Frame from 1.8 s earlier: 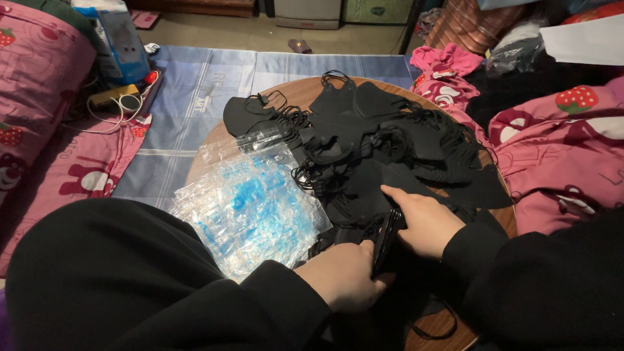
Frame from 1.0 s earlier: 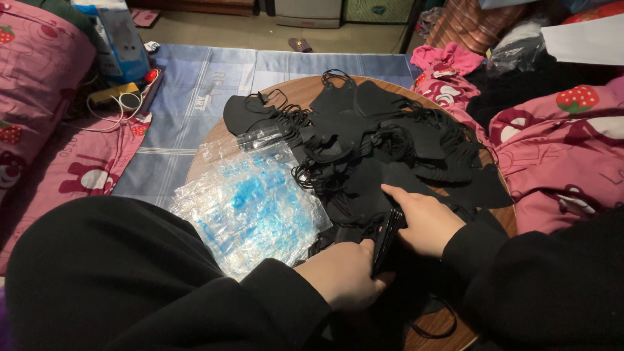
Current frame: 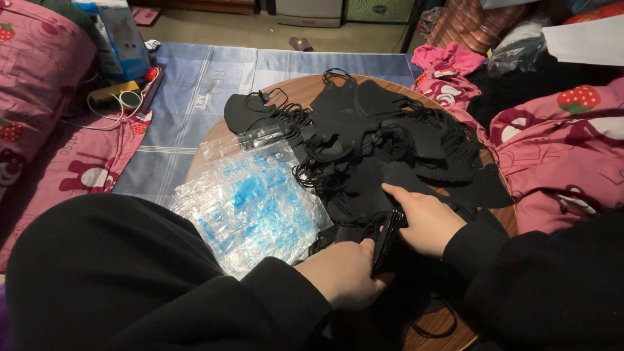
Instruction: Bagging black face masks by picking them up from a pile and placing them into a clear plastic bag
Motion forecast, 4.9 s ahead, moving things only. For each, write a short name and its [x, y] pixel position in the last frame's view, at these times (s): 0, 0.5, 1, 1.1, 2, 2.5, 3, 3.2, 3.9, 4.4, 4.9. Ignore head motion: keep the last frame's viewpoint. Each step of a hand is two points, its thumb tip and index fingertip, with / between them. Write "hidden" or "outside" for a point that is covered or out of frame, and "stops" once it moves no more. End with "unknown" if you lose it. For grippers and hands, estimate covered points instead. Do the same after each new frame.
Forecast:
right hand: [405, 228]/[388, 186] [399, 228]/[389, 186] [391, 228]/[389, 187] [390, 229]/[389, 186] [395, 228]/[388, 187] [389, 229]/[388, 187] [389, 230]/[388, 186] [392, 228]/[388, 186] [388, 230]/[388, 186] stops

